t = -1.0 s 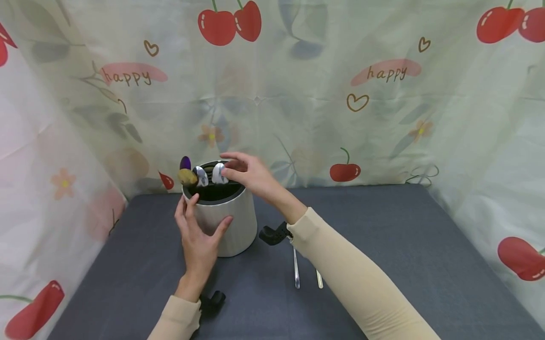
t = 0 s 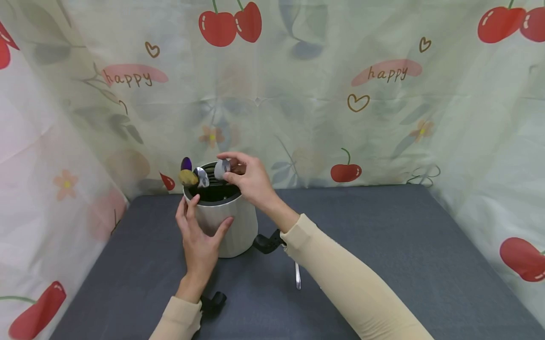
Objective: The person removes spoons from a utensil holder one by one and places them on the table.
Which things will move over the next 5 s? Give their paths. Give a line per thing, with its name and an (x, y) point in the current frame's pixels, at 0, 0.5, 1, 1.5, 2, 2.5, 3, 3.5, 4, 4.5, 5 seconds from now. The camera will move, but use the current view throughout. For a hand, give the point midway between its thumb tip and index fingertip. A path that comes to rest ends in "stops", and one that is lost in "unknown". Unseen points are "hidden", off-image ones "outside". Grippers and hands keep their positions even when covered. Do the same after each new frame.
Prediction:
white-handled silver spoon: (221, 172) (232, 172) (245, 169) (263, 163) (290, 160) (305, 172) (317, 193) (332, 215) (338, 233) (338, 247) (338, 253)
right hand: (223, 166) (235, 156) (255, 144) (285, 138) (314, 135) (323, 142) (324, 160) (330, 179) (330, 199) (328, 213) (327, 220)

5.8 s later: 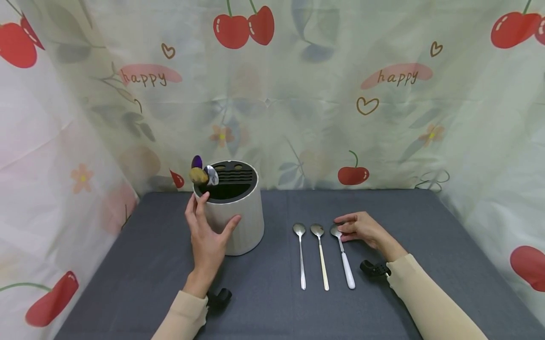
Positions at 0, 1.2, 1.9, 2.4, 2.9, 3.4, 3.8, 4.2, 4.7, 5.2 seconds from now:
white-handled silver spoon: (343, 254) (350, 263) stops
right hand: (334, 222) (340, 209) (326, 183) (307, 170) (280, 166) (254, 166) (231, 164) (219, 166) (211, 168) (212, 173)

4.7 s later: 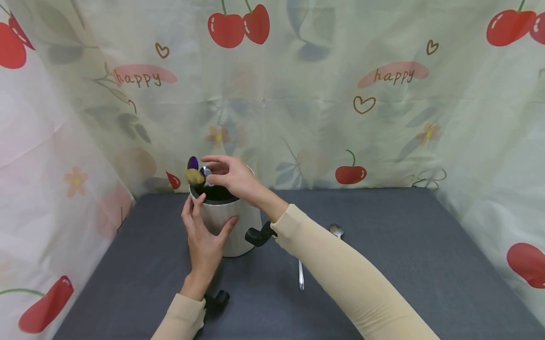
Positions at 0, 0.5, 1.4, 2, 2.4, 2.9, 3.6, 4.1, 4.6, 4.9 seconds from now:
white-handled silver spoon: (207, 175) (207, 179) (214, 178) (229, 174) (238, 171) (252, 162) (297, 157) (315, 180) (328, 203) (339, 215)
right hand: (207, 169) (208, 173) (216, 172) (238, 151) (254, 146) (277, 139) (325, 136) (336, 152) (338, 169) (341, 180)

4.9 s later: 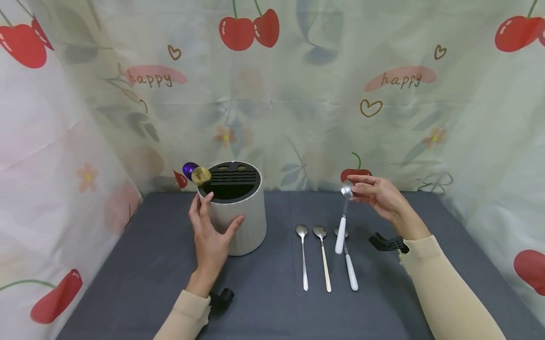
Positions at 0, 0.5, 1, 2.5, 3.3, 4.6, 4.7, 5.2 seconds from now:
white-handled silver spoon: (344, 216) (357, 236) (364, 246) (373, 257) (376, 263) stops
right hand: (347, 182) (354, 199) (358, 212) (358, 224) (371, 210) (340, 165) (332, 162) (296, 158)

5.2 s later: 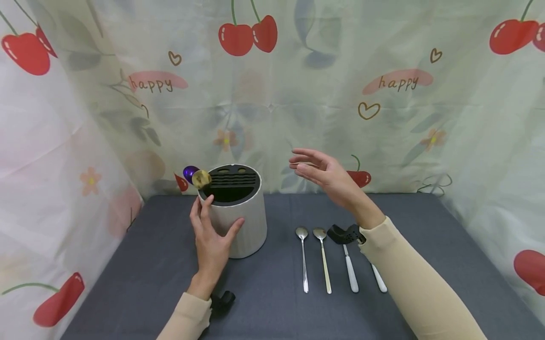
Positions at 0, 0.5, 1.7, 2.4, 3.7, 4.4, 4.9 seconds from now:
gold spoon with teal handle: (202, 178) (202, 178) (202, 178) (200, 180) (227, 172) (250, 166) (269, 164)
right hand: (295, 161) (265, 162) (213, 169) (205, 174) (233, 154) (269, 144) (298, 141)

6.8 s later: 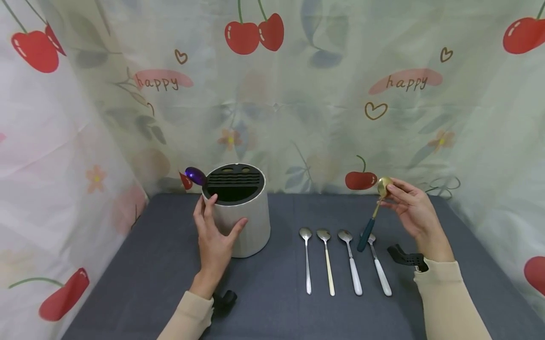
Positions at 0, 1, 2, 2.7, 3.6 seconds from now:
gold spoon with teal handle: (375, 214) (399, 247) (401, 257) (396, 258) (396, 259)
right hand: (382, 183) (384, 212) (384, 229) (385, 229) (389, 219)

